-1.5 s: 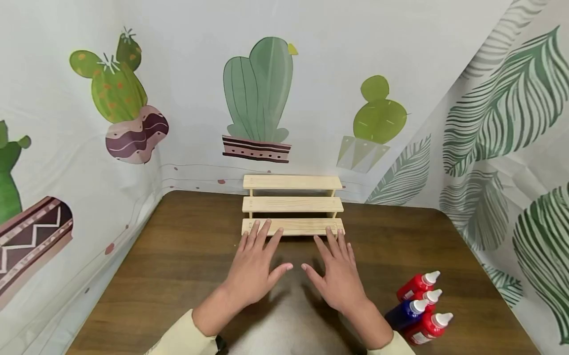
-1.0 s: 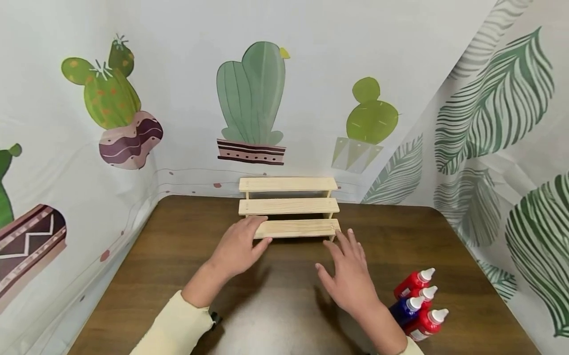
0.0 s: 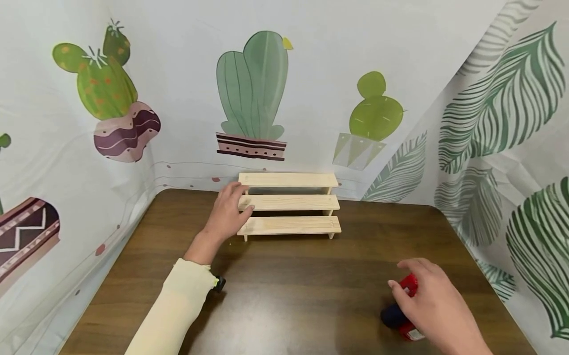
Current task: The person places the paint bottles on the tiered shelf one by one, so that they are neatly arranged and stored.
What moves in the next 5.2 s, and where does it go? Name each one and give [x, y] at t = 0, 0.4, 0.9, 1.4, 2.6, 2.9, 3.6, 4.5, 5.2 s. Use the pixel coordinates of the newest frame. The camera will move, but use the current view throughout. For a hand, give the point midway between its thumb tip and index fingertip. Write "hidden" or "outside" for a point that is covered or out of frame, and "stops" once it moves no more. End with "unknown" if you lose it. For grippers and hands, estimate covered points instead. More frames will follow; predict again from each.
red paint bottle: [410, 285] [410, 285] [410, 285] hidden [409, 236] [394, 225] [350, 221] [311, 208] [289, 189]
left hand: [252, 197] [251, 183] [251, 179] [253, 179] [248, 175] stops
right hand: [394, 278] [423, 263] [417, 262] unknown

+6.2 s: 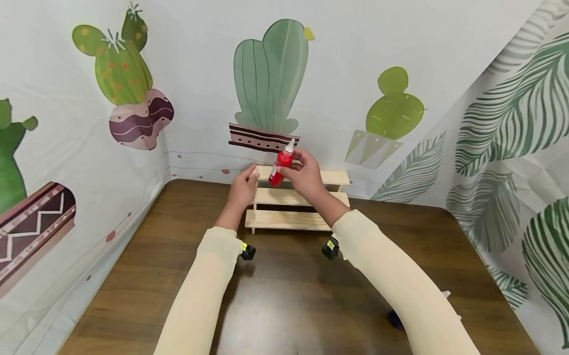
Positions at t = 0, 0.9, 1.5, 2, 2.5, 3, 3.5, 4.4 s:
red paint bottle: [282, 166] [272, 158] [269, 158] stops
left hand: [258, 167] [257, 167] [263, 174] stops
right hand: [283, 159] [272, 152] [268, 153] [268, 152] [270, 166] [270, 166] [276, 165] [280, 170]

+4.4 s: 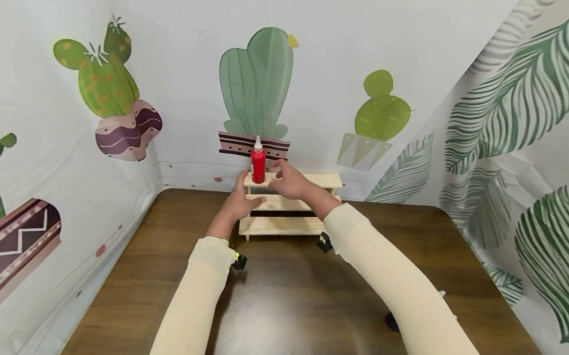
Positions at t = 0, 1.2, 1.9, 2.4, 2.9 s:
right hand: [271, 175] [294, 212] [324, 217] [338, 237] [353, 262]

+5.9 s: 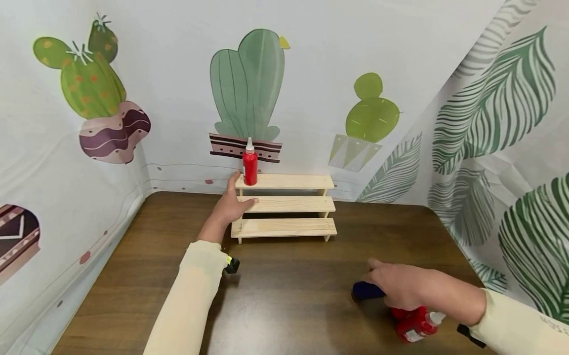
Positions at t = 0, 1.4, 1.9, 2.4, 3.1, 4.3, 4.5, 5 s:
blue paint bottle: [370, 290] [346, 237] [350, 227] [350, 217] [338, 215] [319, 204] [313, 202] [307, 204]
right hand: [377, 292] [349, 239] [356, 223] [360, 208] [345, 200] [325, 188] [321, 188] [313, 191]

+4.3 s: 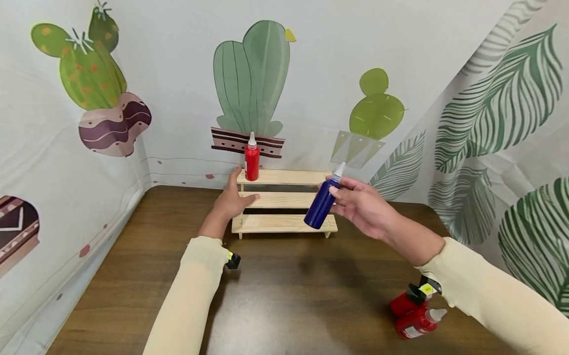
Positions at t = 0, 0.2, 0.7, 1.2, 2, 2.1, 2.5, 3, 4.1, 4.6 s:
blue paint bottle: [323, 201] [317, 199] [311, 201] [307, 195] [296, 185] [295, 184] [290, 178] [287, 174] [280, 167] [278, 163]
right hand: [328, 185] [325, 185] [317, 187] [315, 184] [305, 174] [302, 173] [296, 168] [294, 166] [285, 159] [281, 155]

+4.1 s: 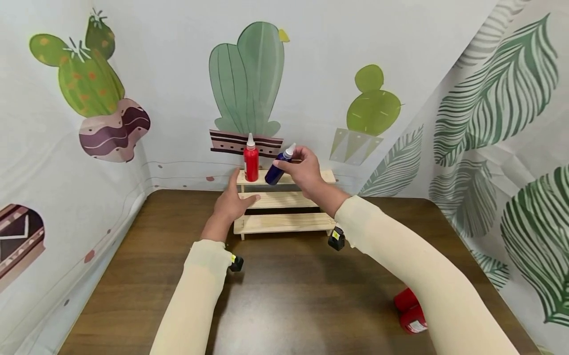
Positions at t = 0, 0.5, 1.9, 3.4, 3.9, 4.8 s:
right hand: [283, 159] [279, 155] [269, 155] [270, 161] [271, 167] [274, 183]

